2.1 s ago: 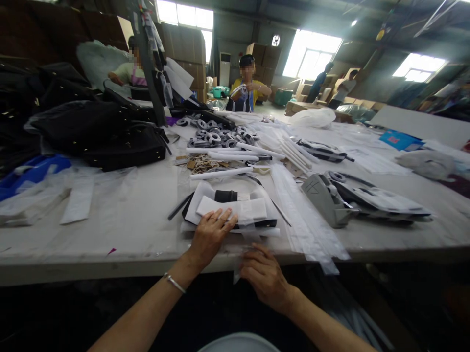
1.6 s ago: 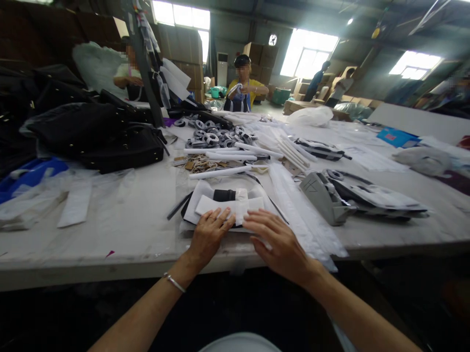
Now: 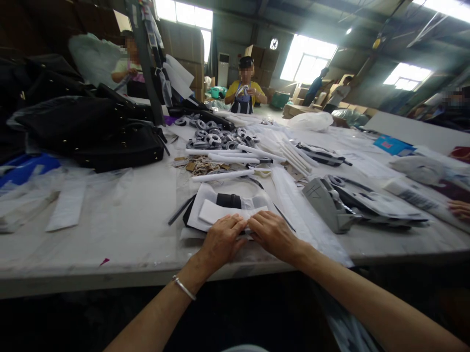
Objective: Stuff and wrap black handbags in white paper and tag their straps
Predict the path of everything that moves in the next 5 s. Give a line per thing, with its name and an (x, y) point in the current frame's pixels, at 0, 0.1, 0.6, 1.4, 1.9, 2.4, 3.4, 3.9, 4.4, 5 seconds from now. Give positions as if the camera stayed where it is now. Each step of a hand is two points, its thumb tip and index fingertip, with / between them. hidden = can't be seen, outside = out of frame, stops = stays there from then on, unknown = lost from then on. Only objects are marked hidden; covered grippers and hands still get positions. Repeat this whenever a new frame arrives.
translucent plastic strip: (248, 208) (248, 209) (250, 229) (258, 250) (251, 214) (249, 213) (248, 209) stops
left hand: (247, 237)/(249, 222) (249, 237)/(250, 222) (245, 235)/(250, 228) (244, 235)/(251, 230) (245, 223)/(248, 225) (248, 223)/(250, 219) (250, 233)/(253, 221) stops
right hand: (251, 229)/(252, 231) (250, 230)/(251, 233) (260, 260)/(255, 261) (264, 241)/(254, 246) (250, 208)/(253, 212) (245, 209)/(249, 208) (349, 202)/(351, 211) (366, 209)/(365, 216) unknown

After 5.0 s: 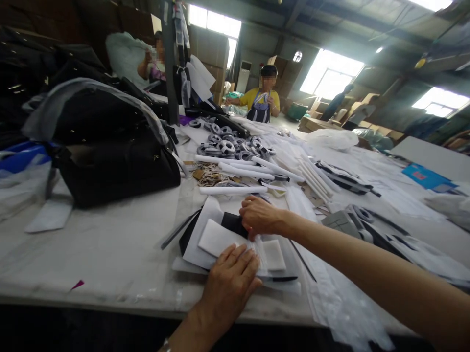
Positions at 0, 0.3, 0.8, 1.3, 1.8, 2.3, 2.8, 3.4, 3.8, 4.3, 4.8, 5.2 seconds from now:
black handbag wrapped in white paper: (233, 244) (234, 244) (233, 243) (235, 247) (235, 247) (237, 248) (235, 246) (239, 247) (239, 246) (248, 243) (246, 248) (242, 231)
left hand: (260, 275)/(262, 260) (260, 277)/(262, 259) (261, 278)/(262, 260) (220, 268)/(231, 255) (207, 265)/(215, 249) (201, 261)/(210, 255) (198, 263)/(210, 249) (202, 261)/(213, 251) (203, 275)/(218, 259) (207, 263)/(225, 246) (207, 258)/(221, 244) (198, 247)/(208, 230)
right hand: (251, 237)/(251, 228) (259, 207)/(257, 197) (255, 220)/(253, 222) (238, 260)/(234, 255) (225, 264)/(231, 239) (221, 272)/(226, 246) (218, 273)/(221, 247) (239, 268)/(222, 251) (235, 271)/(224, 252) (226, 259)/(224, 241) (245, 271)/(242, 251) (333, 246)/(328, 241)

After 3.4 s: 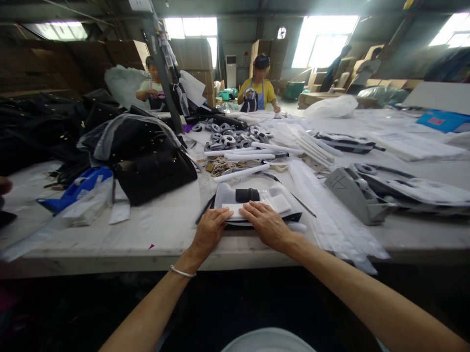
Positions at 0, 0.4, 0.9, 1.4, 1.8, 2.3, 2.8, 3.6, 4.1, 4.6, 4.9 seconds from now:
black handbag wrapped in white paper: (251, 207) (251, 207) (257, 202) (254, 202) (251, 196) (247, 196) (247, 193) (244, 189) (253, 206) stops
translucent plastic strip: hidden hidden hidden hidden (333, 205) (340, 207) (323, 217) (277, 237) (252, 247) (249, 246) (246, 246)
left hand: (226, 221)/(233, 213) (229, 227)/(238, 217) (230, 218)/(240, 206) (228, 214)/(237, 204) (222, 211)/(226, 198) (220, 211)/(219, 197) (219, 211)/(218, 198) (215, 210)/(214, 198) (230, 220)/(238, 215) (238, 222)/(245, 215) (237, 222)/(244, 214)
right hand: (254, 222)/(240, 212) (252, 224)/(241, 213) (243, 216)/(239, 204) (255, 214)/(250, 201) (332, 196)/(328, 195) (335, 200)/(331, 204) (305, 207)/(303, 210) unknown

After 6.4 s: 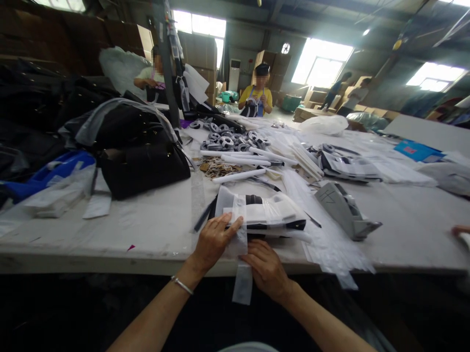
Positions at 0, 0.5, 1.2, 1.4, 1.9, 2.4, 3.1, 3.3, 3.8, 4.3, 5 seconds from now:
translucent plastic strip: (242, 244) (243, 248) (244, 259) (245, 258) (240, 240) (242, 254) (239, 216) (243, 218) (243, 213) (240, 207) (240, 207)
left hand: (229, 228)/(242, 219) (229, 228)/(243, 220) (229, 228)/(236, 217) (231, 229)/(239, 218) (230, 230)/(240, 223) (233, 237)/(241, 225) (241, 221)/(236, 209) (244, 225)/(240, 211) (253, 232)/(252, 219) (250, 230)/(252, 219) (250, 232)/(259, 216)
right hand: (251, 263)/(239, 260) (248, 287)/(244, 274) (241, 221)/(240, 223) (241, 218)/(241, 221) (256, 267)/(240, 262) (240, 246)/(238, 252) (235, 209)/(243, 212) (235, 208)/(243, 211) (235, 208)/(243, 208) (347, 181)/(346, 182) unknown

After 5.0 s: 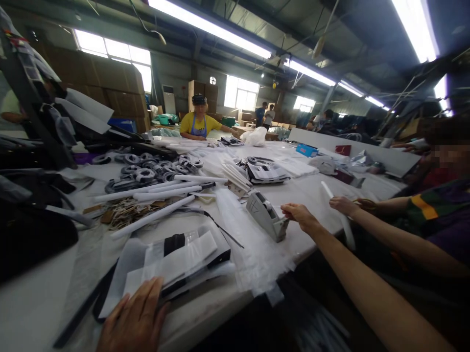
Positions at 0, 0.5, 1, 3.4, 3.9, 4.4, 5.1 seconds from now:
black handbag wrapped in white paper: (169, 264) (166, 265) (165, 270) hidden (170, 267) (179, 260) (169, 264)
white foam tube: (154, 216) (154, 216) (154, 216) (154, 216) (154, 216) (157, 220) (169, 195)

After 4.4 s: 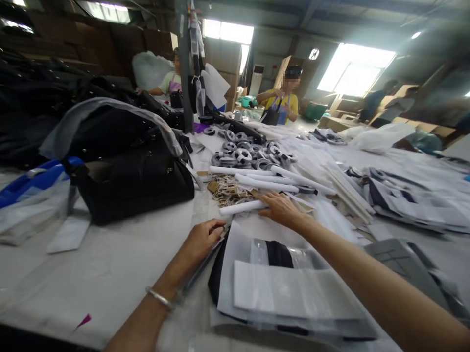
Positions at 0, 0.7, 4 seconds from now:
black handbag wrapped in white paper: (286, 279) (294, 294) outside
white foam tube: (251, 205) (271, 185) outside
left hand: (224, 228)/(229, 226) (229, 267)/(233, 267) outside
right hand: (262, 210)/(260, 201) (266, 188)/(270, 193) unknown

